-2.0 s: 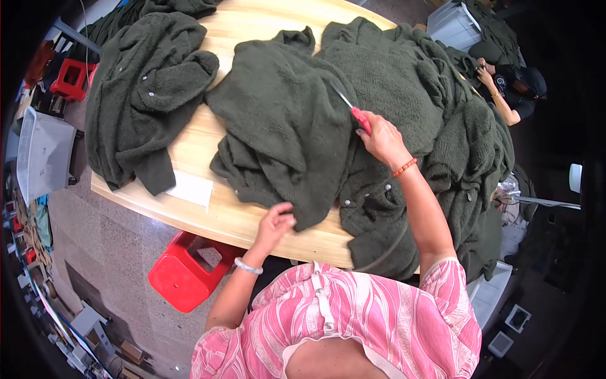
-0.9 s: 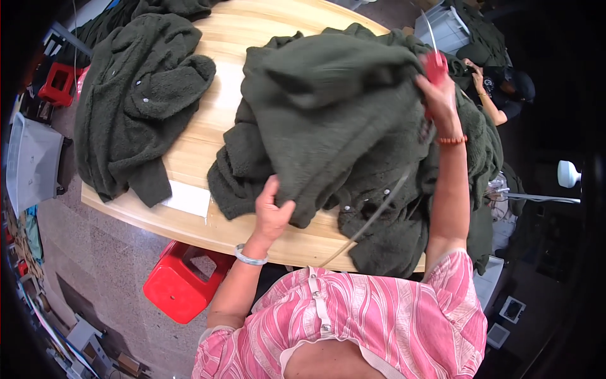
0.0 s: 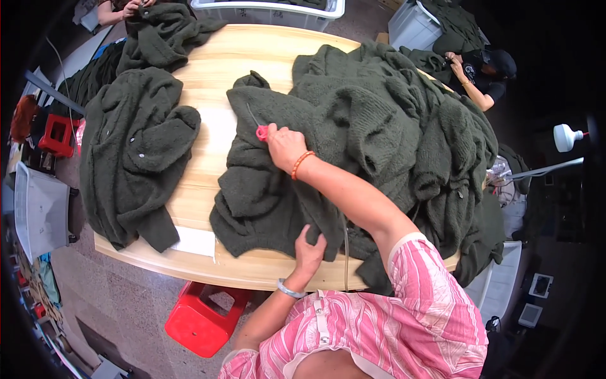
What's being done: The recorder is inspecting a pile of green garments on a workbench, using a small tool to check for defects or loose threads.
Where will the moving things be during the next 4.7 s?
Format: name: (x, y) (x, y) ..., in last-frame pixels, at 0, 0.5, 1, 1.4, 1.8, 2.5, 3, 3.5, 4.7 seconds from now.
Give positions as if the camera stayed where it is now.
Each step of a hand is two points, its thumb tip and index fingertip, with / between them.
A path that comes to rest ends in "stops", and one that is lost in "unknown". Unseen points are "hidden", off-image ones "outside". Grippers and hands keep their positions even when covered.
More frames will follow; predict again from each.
red-handled air tool with metal nozzle: (262, 133) (341, 62) (375, 198) (364, 243) (353, 240) (338, 227) (334, 225) (330, 222) (322, 227)
dark green knit cardigan: (289, 166) (276, 153) (277, 166) (273, 168) stops
left hand: (321, 232)/(313, 224) (290, 214)/(282, 202) (305, 212)/(309, 205) (307, 215)/(310, 211) (291, 206)/(290, 200) (280, 183)/(281, 187) (239, 166)/(251, 165) (235, 177)/(233, 176) (261, 199)/(250, 187)
right hand: (270, 148)/(275, 132) (339, 76)/(340, 58) (375, 213)/(373, 192) (370, 254)/(371, 242) (360, 251)/(356, 234) (345, 239)/(343, 222) (340, 237)/(335, 218) (336, 233)/(331, 215) (327, 240)/(326, 222)

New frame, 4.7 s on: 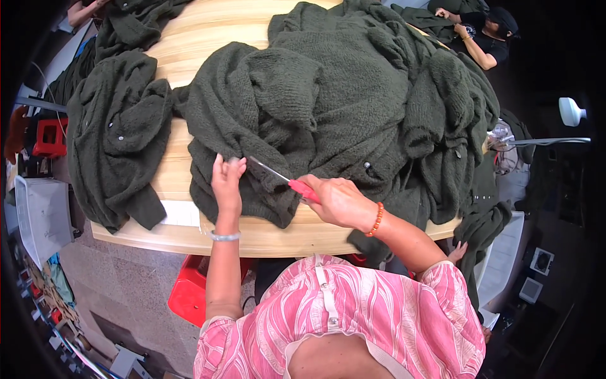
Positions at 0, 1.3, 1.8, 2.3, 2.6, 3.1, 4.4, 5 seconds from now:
red-handled air tool with metal nozzle: (300, 188) (295, 226) (379, 230) (433, 231) (455, 230) (423, 225) (360, 225) (337, 200)
dark green knit cardigan: (249, 131) (233, 150) (330, 173) (526, 186) (480, 195) stops
dark green knit cardigan with shiny buttons: (383, 216) (383, 216) (383, 216) (383, 216) (383, 216) (383, 216) (312, 204) (298, 199)
left hand: (238, 163)/(228, 152) (217, 211)/(200, 190) (372, 252)/(365, 195) (528, 223)/(529, 207) (426, 202)/(437, 189) (295, 138)/(303, 122) (272, 201)/(261, 172) (227, 177)/(231, 155)
right hand: (306, 202)/(305, 183) (313, 234)/(308, 227) (389, 221)/(390, 203) (522, 223)/(523, 221) (449, 230)/(449, 232) (413, 228)/(424, 220) (353, 233)/(359, 214) (340, 209)/(340, 194)

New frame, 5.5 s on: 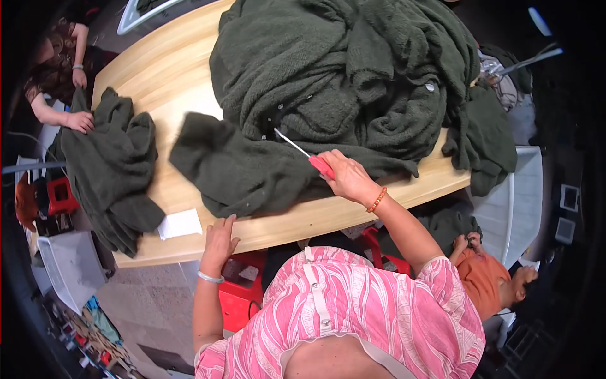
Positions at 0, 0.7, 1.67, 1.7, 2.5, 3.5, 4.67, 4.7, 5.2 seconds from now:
red-handled air tool with metal nozzle: (319, 165) (332, 211) (268, 162) (274, 167) (289, 205) (318, 212) (334, 227) (335, 224) (384, 181)
dark green knit cardigan with shiny buttons: (260, 171) (254, 162) (254, 162) (254, 162) (254, 162) (254, 162) (271, 161) (273, 159) (253, 158)
left hand: (238, 235)/(236, 212) (283, 236)/(276, 231) (287, 215)/(267, 202) (286, 214)/(266, 202) (279, 208)/(265, 201) (289, 221)/(278, 206) (293, 208)/(286, 196) (291, 209)/(288, 197) (166, 222)/(161, 217)
right hand: (323, 174)/(319, 158) (337, 218)/(329, 203) (272, 175)/(263, 159) (278, 181)/(269, 164) (298, 214)/(298, 200) (325, 220)/(323, 207) (346, 234)/(338, 221) (347, 231)/(339, 217) (384, 191)/(383, 172)

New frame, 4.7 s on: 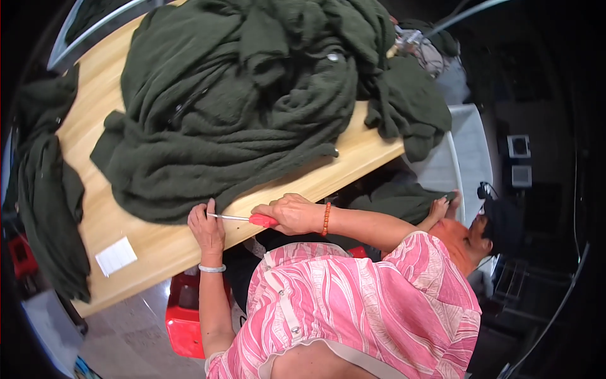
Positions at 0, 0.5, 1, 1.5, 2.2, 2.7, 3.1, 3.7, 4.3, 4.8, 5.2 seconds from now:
red-handled air tool with metal nozzle: (259, 220) (300, 162) (290, 146) (310, 142) (211, 162) (214, 195) (189, 205) (194, 206) (204, 203) (203, 209) (191, 207)
dark green knit cardigan with shiny buttons: (187, 169) (174, 174) (189, 188) (195, 181) (170, 199) (168, 186) (163, 186) (163, 186) (162, 190) (170, 188) (165, 188)
left hand: (216, 216)/(208, 203) (104, 256)/(99, 252) (297, 197)/(292, 196) (278, 221)/(272, 210) (75, 216)/(77, 205) (171, 195)/(144, 184) (175, 197)/(138, 190) (174, 195)/(138, 192) (160, 220)/(156, 215) (158, 203)/(160, 201) (140, 210)/(139, 208)
right hand: (274, 225)/(262, 212) (303, 173)/(297, 154) (297, 153)/(287, 141) (316, 153)/(303, 136) (214, 189)/(207, 178) (219, 204)/(216, 188) (194, 214)/(200, 200) (201, 216)/(206, 202) (209, 211)/(199, 196) (207, 219)/(204, 202) (196, 216)/(188, 199)

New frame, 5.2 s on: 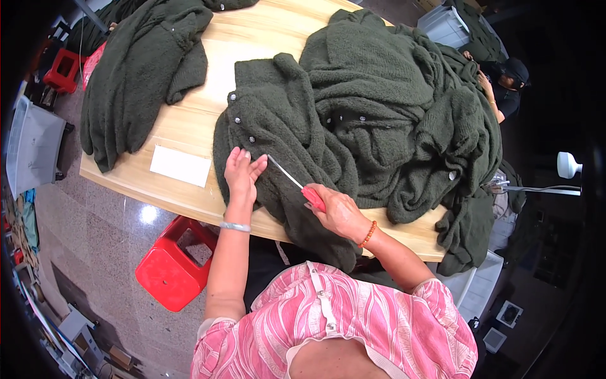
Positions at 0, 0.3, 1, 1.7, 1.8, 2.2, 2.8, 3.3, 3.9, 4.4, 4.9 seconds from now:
red-handled air tool with metal nozzle: (311, 196) (305, 195) (297, 186) (281, 175) (283, 173) (271, 161) (266, 155) (272, 161) (289, 203) hidden hidden
dark green knit cardigan with shiny buttons: (284, 156) (283, 155) (283, 152) (280, 148) (281, 149) (280, 147) (281, 146) (279, 147) (280, 151) (373, 204) (518, 243)
left hand: (246, 153)/(241, 148) (251, 146)/(252, 147) (228, 134)/(234, 132) (237, 138)/(239, 139) (231, 138)/(235, 138) (222, 116)/(228, 112) (227, 126)/(231, 122) (232, 128)/(235, 126) (233, 130)/(223, 130) (401, 269)/(405, 249) (515, 244)/(523, 241)
right hand: (310, 206)/(311, 187) (306, 205)/(310, 190) (297, 196)/(298, 179) (285, 185)/(290, 171) (284, 184)/(288, 168) (273, 171)/(275, 155) (268, 164)/(273, 151) (273, 170)/(280, 159) (294, 216)/(296, 204) (360, 229)/(366, 212) (511, 254)/(521, 248)

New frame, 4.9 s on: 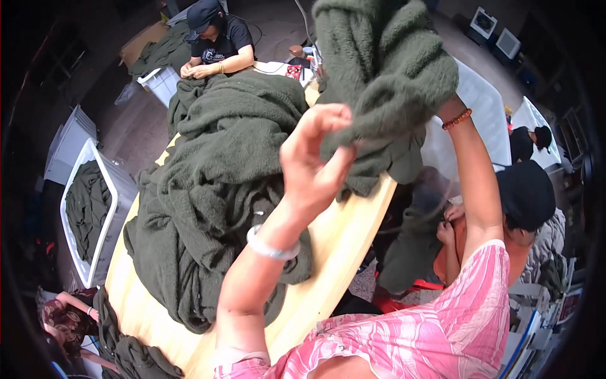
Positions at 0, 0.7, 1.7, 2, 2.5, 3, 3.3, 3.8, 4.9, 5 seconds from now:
red-handled air tool with metal nozzle: hidden (329, 132) (265, 134) (229, 148) (219, 260) (378, 79) (391, 40) (258, 265) (244, 272) (244, 268)
dark green knit cardigan with shiny buttons: (383, 71) (360, 124) (360, 124) (360, 124) (360, 124) (340, 143) (361, 131) (355, 148) stops
dark green fuzzy cardigan: (241, 118) (243, 131) (245, 143) (225, 161) (193, 240) (195, 243) (191, 244) (191, 244) (179, 245) (177, 245)
left hand: (346, 152)/(343, 133) (252, 138)/(221, 141) (240, 147)/(236, 147) (195, 189)/(192, 180) (194, 318)/(182, 308) (188, 313)/(176, 305) (179, 314)/(151, 311) (209, 254)/(194, 242) (188, 256)/(188, 261) (181, 255)/(180, 255)
right hand: (395, 100)/(388, 74) (327, 146)/(321, 139) (267, 148)/(266, 148) (234, 171)/(225, 166) (230, 277)/(210, 261) (362, 92)/(369, 98) (382, 52)/(386, 51) (267, 273)/(262, 254) (255, 288)/(251, 270) (252, 285)/(246, 266)

